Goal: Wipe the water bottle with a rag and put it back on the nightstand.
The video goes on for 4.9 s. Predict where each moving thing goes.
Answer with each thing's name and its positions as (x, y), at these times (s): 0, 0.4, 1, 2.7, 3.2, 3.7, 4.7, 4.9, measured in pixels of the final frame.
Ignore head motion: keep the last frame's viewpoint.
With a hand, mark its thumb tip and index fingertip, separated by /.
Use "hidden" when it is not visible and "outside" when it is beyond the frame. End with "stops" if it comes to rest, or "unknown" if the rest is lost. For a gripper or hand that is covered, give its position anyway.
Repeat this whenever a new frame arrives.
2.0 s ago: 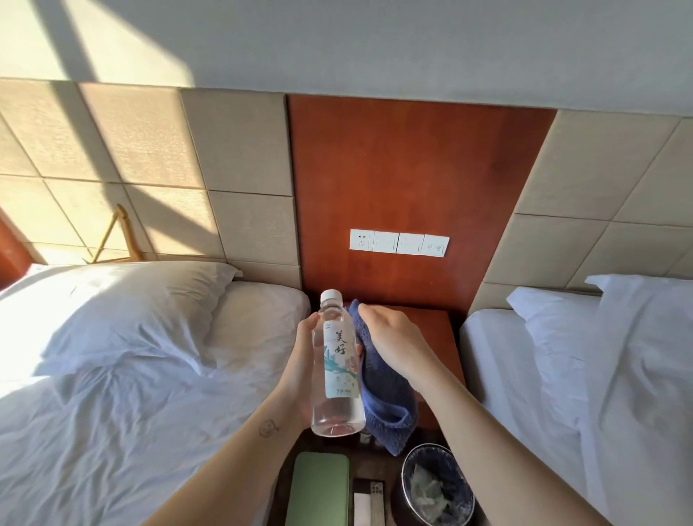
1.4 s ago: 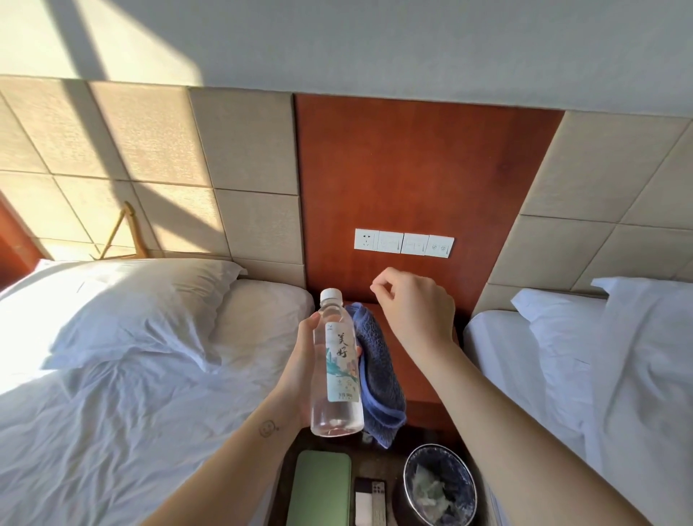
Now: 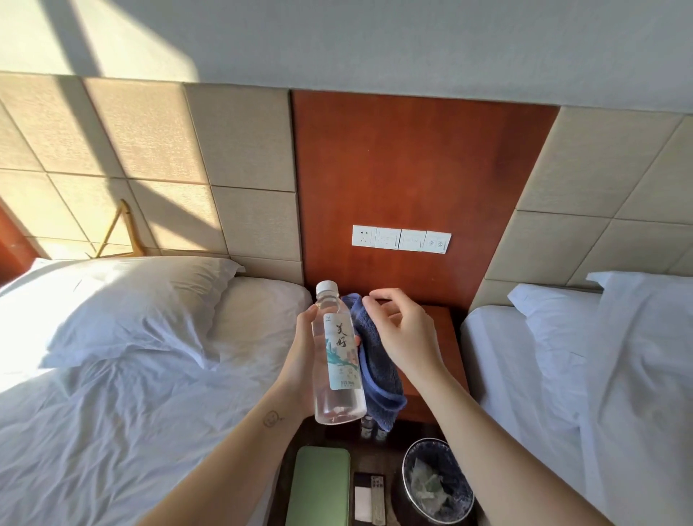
clear water bottle with white cap: (337, 356) (352, 337) (386, 320) hidden (409, 325) (415, 314) (367, 318) (374, 317)
blue rag: (378, 367) (384, 343) (412, 363) hidden (439, 399) (395, 409) (413, 373) (403, 370)
left hand: (324, 309)/(352, 330) (339, 289)/(366, 306) (370, 267)/(387, 278) unknown
right hand: (365, 300)/(368, 295) (379, 311)/(375, 291) (397, 300)/(382, 314) unknown

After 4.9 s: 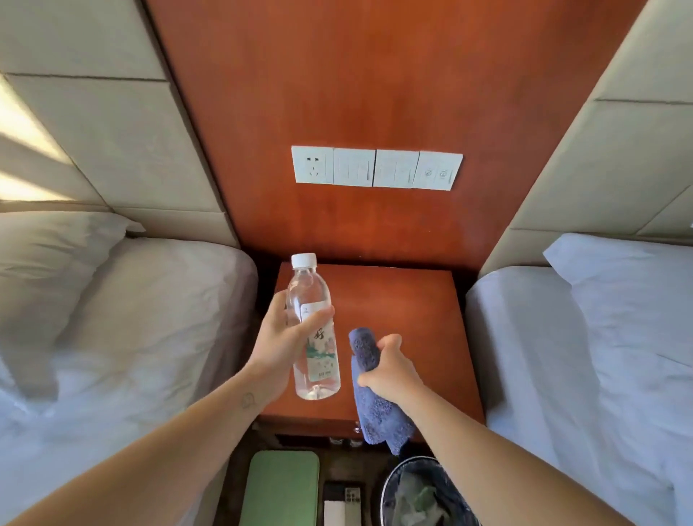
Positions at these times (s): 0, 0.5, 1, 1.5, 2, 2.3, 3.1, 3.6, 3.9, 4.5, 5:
clear water bottle with white cap: (312, 330) (341, 294) (380, 264) (387, 248) (387, 239) stops
clear water bottle with white cap: (337, 440) (337, 440) (337, 440) (337, 440) (337, 440) (337, 440) (337, 440) (337, 440) (337, 440) (315, 468) (267, 473)
blue rag: (377, 396) (359, 371) stops
left hand: (331, 310)/(314, 298) (354, 294)/(342, 273) (372, 289)/(357, 271) (381, 292)/(373, 263) (382, 290)/(372, 263) (367, 299)/(356, 271) (295, 431)/(300, 414) (306, 498)/(310, 477) (328, 455)/(314, 422) (323, 469)/(320, 451) (272, 479)/(275, 459)
right hand: (361, 376)/(379, 350) (342, 323)/(355, 290) (373, 279)/(387, 258) (381, 262)/(397, 244) (380, 255)/(398, 235) (381, 268)/(399, 253) (345, 401)/(334, 396) (341, 489)/(338, 473) (332, 458)/(339, 424) (314, 474)/(316, 447) (326, 379)/(332, 362)

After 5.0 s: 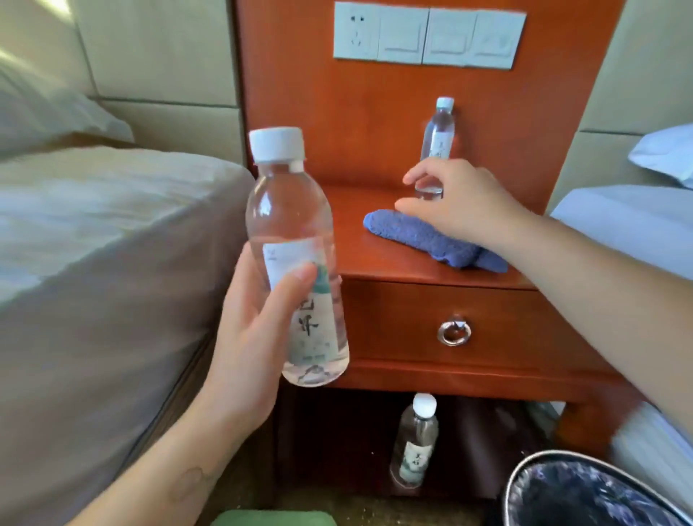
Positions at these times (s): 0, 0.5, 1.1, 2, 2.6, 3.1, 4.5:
clear water bottle with white cap: (297, 266) (384, 181) (438, 203) (433, 194) (434, 206) (443, 207) (432, 207)
blue rag: (433, 240) (479, 211) (481, 197) (442, 189) (477, 210) (494, 212) (451, 198)
left hand: (311, 272)/(316, 243) (413, 171)/(373, 180) (412, 223)/(390, 205) (410, 216)/(397, 190) (410, 209)/(394, 210) (409, 224)/(395, 205) (407, 223)/(389, 204)
right hand: (395, 203)/(401, 185) (495, 192)/(482, 180) (482, 187)/(481, 173) (401, 183)/(389, 179) (474, 187)/(466, 183) (489, 184)/(481, 201) (421, 191)/(414, 182)

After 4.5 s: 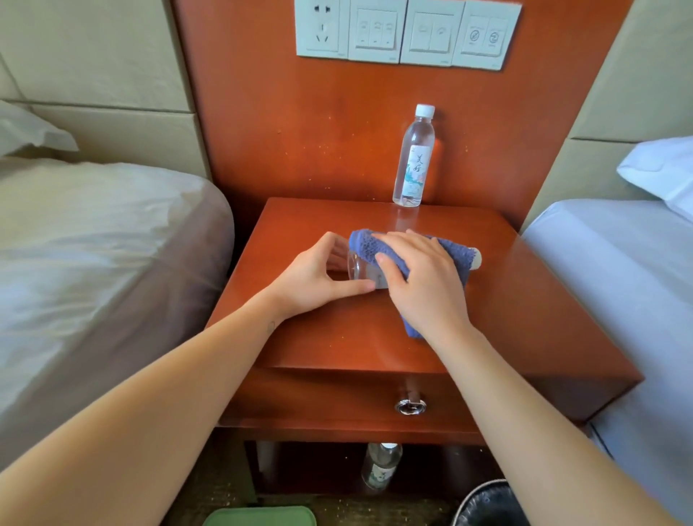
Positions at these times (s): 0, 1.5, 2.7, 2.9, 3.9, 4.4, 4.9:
blue rag: (417, 260) (414, 261) (440, 267) (415, 261) (438, 270) (448, 269) (435, 268)
right hand: (386, 253)/(381, 235) (387, 251)/(376, 240) (441, 234)/(440, 227) (400, 241)/(395, 240) (438, 246)/(426, 235) (448, 237)/(443, 238) (423, 237)/(424, 243)

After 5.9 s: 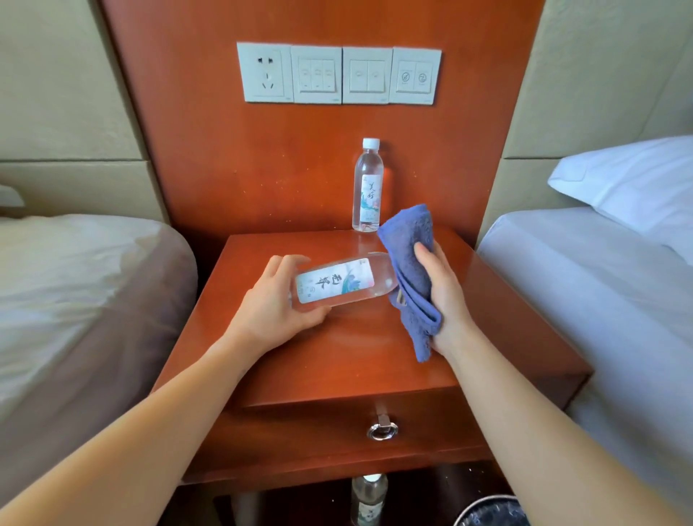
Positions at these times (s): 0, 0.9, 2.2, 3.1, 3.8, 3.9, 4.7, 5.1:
clear water bottle with white cap: (352, 281) (334, 244) (315, 250) (329, 251) (330, 249) (327, 248) (340, 215) (381, 206)
blue rag: (413, 277) (351, 258) (345, 275) (398, 258) (398, 258) (402, 261) (370, 298) (370, 298)
left hand: (329, 305)/(310, 261) (339, 306)/(317, 245) (292, 206)/(295, 206) (309, 235)/(308, 229) (279, 226)/(310, 229) (276, 226)/(302, 227) (330, 183)/(318, 182) (350, 196)/(345, 201)
right hand: (415, 244)/(400, 243) (335, 253)/(353, 231) (331, 290)/(351, 241) (384, 248)/(390, 256) (391, 234)/(368, 239) (386, 239)/(374, 246) (344, 251)/(362, 202) (371, 226)/(390, 207)

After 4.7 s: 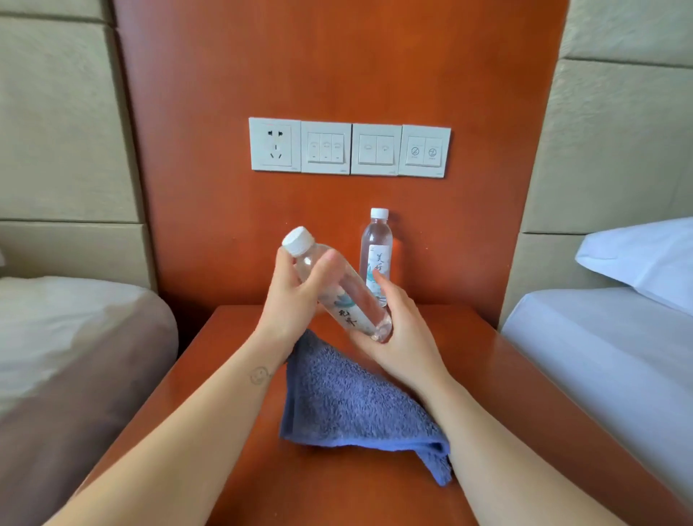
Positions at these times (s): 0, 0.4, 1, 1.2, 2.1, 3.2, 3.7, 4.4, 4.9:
clear water bottle with white cap: (341, 289) (390, 279) (404, 263) stops
left hand: (330, 251)/(317, 250) (355, 267)/(349, 272) (377, 304)/(357, 283) (375, 303)/(359, 281) (318, 302)/(330, 290) outside outside outside outside
right hand: (344, 332)/(367, 273) (377, 302)/(399, 280) (392, 282)/(418, 267) (392, 280)/(415, 265) (439, 302)/(440, 290) outside outside outside outside

